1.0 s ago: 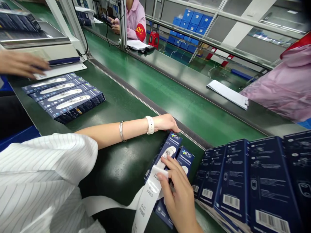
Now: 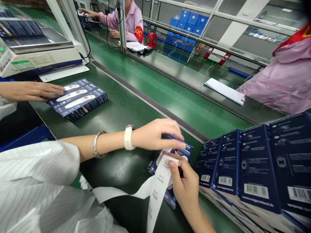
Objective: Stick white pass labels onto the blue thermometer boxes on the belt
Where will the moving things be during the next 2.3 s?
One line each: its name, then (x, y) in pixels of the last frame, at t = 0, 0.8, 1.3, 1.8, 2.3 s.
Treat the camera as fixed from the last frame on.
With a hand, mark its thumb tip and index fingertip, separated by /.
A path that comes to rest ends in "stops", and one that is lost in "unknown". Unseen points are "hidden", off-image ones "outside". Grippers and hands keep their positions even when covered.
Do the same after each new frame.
white QC pass label strip: (158, 189) (161, 210) (164, 212) (163, 204) (164, 204)
left hand: (182, 146)/(184, 142) (171, 164)/(172, 165) (183, 147)/(181, 151) (195, 142)/(190, 144) (192, 147)/(192, 140)
right hand: (171, 164)/(167, 161) (171, 170)/(170, 176) (176, 175)/(181, 195) (171, 173)/(171, 182) (171, 173)/(172, 182)

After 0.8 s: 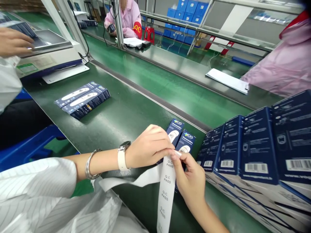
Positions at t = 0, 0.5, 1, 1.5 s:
left hand: (173, 151)/(174, 152) (184, 134)/(183, 137) (197, 131)/(191, 133) (194, 136)/(194, 129)
right hand: (174, 157)/(173, 163) (178, 161)/(185, 178) (174, 160)/(175, 168) (174, 160)/(175, 168)

